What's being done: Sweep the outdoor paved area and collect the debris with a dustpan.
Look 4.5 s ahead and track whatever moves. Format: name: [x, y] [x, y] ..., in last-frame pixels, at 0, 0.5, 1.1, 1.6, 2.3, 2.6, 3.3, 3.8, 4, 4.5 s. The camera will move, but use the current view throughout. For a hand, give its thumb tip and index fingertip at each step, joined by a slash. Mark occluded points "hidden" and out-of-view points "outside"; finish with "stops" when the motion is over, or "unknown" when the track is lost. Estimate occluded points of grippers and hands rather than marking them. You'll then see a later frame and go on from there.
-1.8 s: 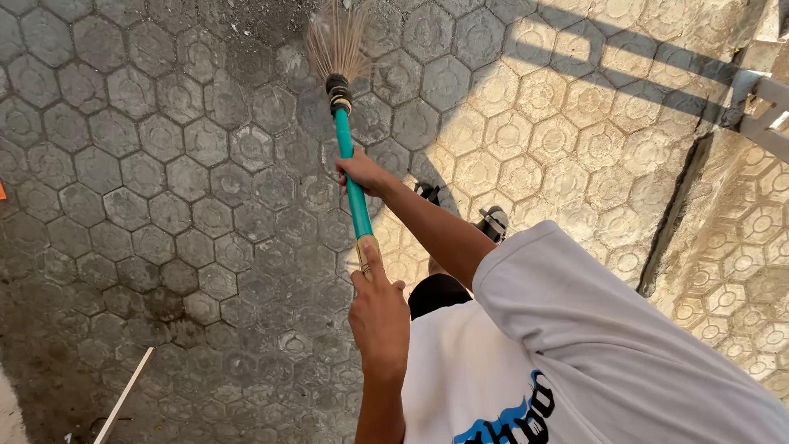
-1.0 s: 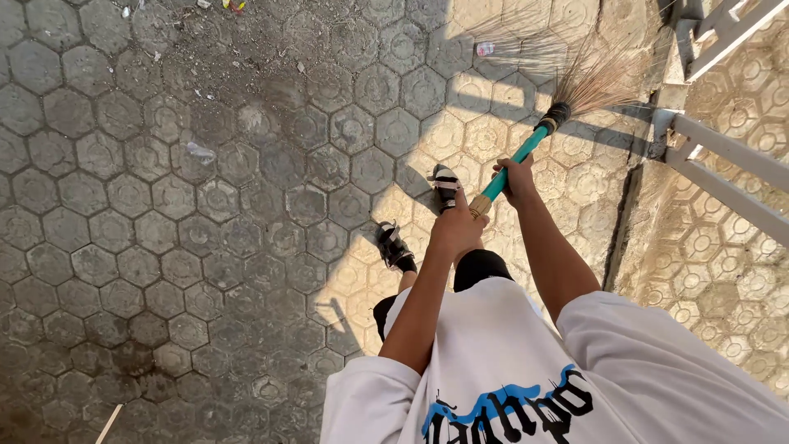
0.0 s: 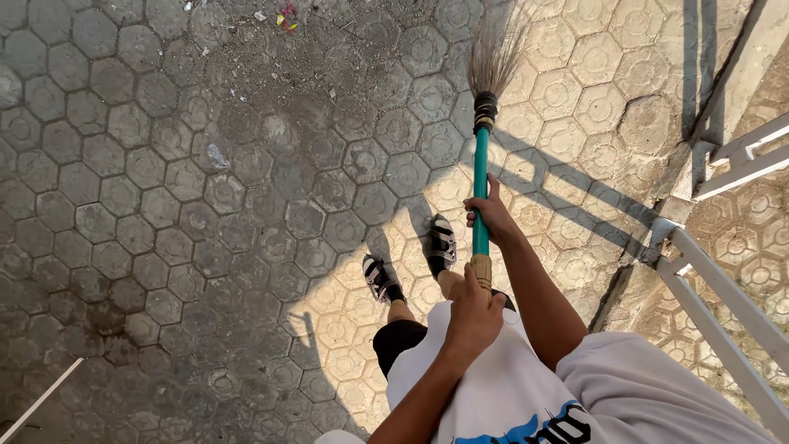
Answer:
stick broom with green handle: [481, 154] [392, 200] [449, 115] [483, 180] [337, 57] outside [479, 1] outside outside [406, 90]
left hand: [499, 295]/[462, 264] [422, 292]/[401, 282] [478, 285]/[445, 254] [447, 238]/[436, 235] [361, 210]/[326, 180] [505, 85]/[488, 80] [591, 25]/[554, 48] outside [649, 25]/[610, 36] [486, 135]/[455, 140]
right hand: [466, 202]/[489, 173] [389, 239]/[401, 210] [436, 181]/[457, 141] [453, 194]/[467, 191] [337, 119]/[360, 79] [500, 25]/[500, 31] [518, 62]/[514, 49] [576, 1]/outside [574, 20]/[581, 1] [428, 142]/[430, 125]

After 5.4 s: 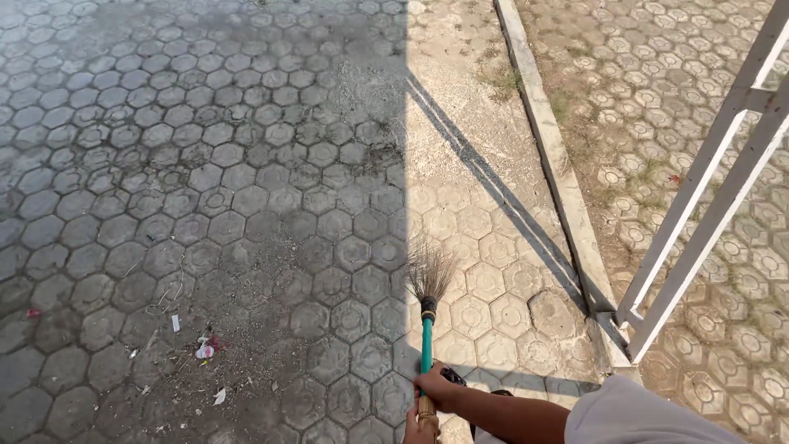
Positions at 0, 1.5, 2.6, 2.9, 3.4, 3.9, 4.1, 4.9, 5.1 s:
stick broom with green handle: [427, 333] [339, 250] [301, 209] [284, 243] [248, 317] [221, 236] [212, 273] [189, 318] [133, 325]
left hand: [425, 407]/[410, 398] [372, 280]/[357, 284] [385, 203]/[367, 217] [333, 240]/[323, 257] [342, 252]/[327, 280] [287, 229]/[276, 247] [267, 267]/[263, 284] [285, 263]/[272, 284] [216, 297]/[208, 316]
right hand: [415, 386]/[427, 372] [360, 278]/[367, 268] [348, 223]/[342, 215] [319, 260]/[321, 249] [310, 298]/[299, 298] [269, 244]/[266, 232] [258, 282]/[251, 267] [258, 298]/[244, 291] [188, 315]/[175, 305]

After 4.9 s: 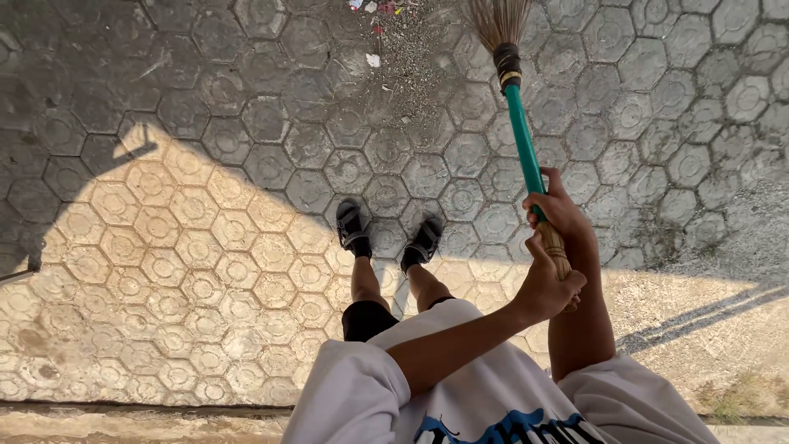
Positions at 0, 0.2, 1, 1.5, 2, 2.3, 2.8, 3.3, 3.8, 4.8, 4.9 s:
stick broom with green handle: [517, 113] [519, 29] [427, 159] [319, 156] [459, 190] [453, 206] [171, 180] [160, 127] [341, 183] [347, 270] [364, 276]
left hand: [578, 276]/[546, 234] [540, 155]/[511, 128] [465, 271]/[454, 269] [359, 185]/[364, 189] [485, 231]/[490, 236] [497, 255]/[493, 255] [267, 212]/[273, 210] [180, 177]/[197, 184] [321, 237]/[327, 233] [315, 348]/[326, 331] [313, 350]/[326, 332]
right hand: [527, 201]/[536, 172] [518, 98]/[532, 69] [435, 259]/[452, 220] [364, 237]/[365, 202] [484, 293]/[487, 256] [505, 347]/[503, 296] [260, 295]/[247, 246] [169, 189]/[180, 167] [298, 267]/[327, 247] [332, 332]/[348, 304] [337, 334]/[358, 309]

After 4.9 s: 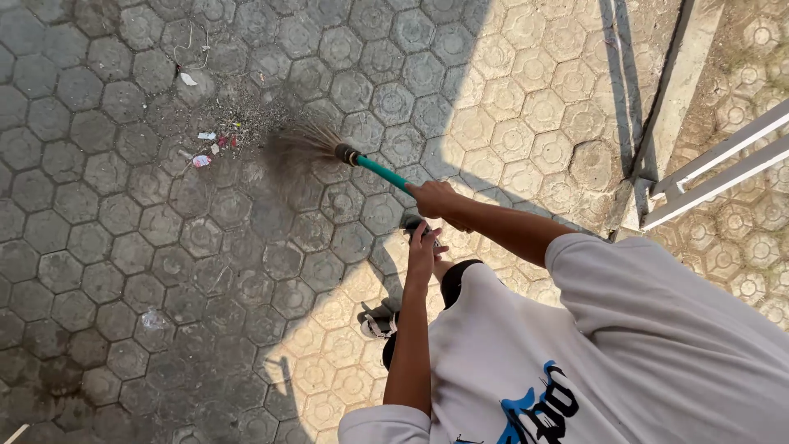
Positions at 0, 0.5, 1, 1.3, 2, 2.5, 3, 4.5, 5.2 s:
stick broom with green handle: [374, 168] [271, 315] outside outside [173, 269] [130, 355] [160, 313] [74, 212] outside
left hand: [429, 231]/[424, 220] [340, 319]/[344, 310] [277, 434]/[287, 427] outside/[221, 432] [212, 311]/[234, 296] [199, 364]/[222, 365] [198, 368]/[215, 347] [62, 259]/[90, 259] outside
right hand: [424, 207]/[408, 184] [347, 349]/[326, 324] outside outside/[192, 436] [212, 307]/[219, 283] [156, 416]/[165, 384] [196, 369]/[194, 338] [100, 260]/[119, 244] outside

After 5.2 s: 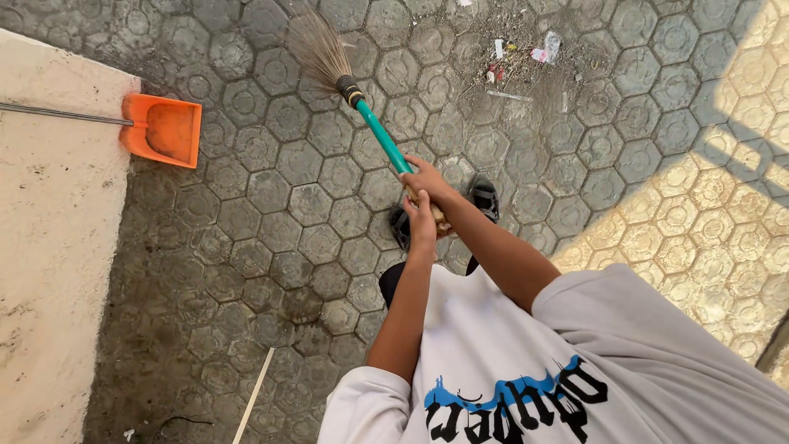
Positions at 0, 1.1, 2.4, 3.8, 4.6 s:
stick broom with green handle: [372, 122] [348, 11] outside outside outside
left hand: [425, 189]/[410, 192] [371, 132]/[342, 121] outside outside outside
right hand: [402, 177]/[405, 155] [332, 72]/[343, 66] outside outside outside

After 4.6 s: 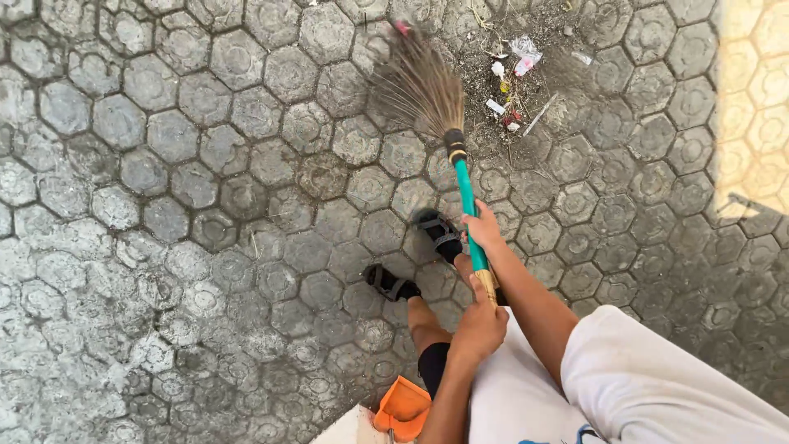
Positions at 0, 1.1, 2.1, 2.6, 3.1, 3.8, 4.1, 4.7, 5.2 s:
stick broom with green handle: [464, 180] [431, 200] [269, 365] [423, 285] [502, 293] [406, 286] [531, 275] [418, 215] [546, 225]
left hand: [500, 309]/[464, 276] [425, 324]/[407, 285] outside/[335, 436] [479, 421]/[452, 377] outside/[485, 410] [474, 403]/[449, 375] [539, 429]/[512, 374] [493, 384]/[451, 335] [550, 370]/[522, 317]
right hand: [462, 217]/[474, 197] [422, 219]/[441, 201] [300, 363]/[292, 336] [438, 291]/[439, 267] [491, 295]/[506, 270] [408, 287]/[424, 253] [508, 281]/[523, 260] [398, 236]/[405, 202] [511, 247]/[525, 228]

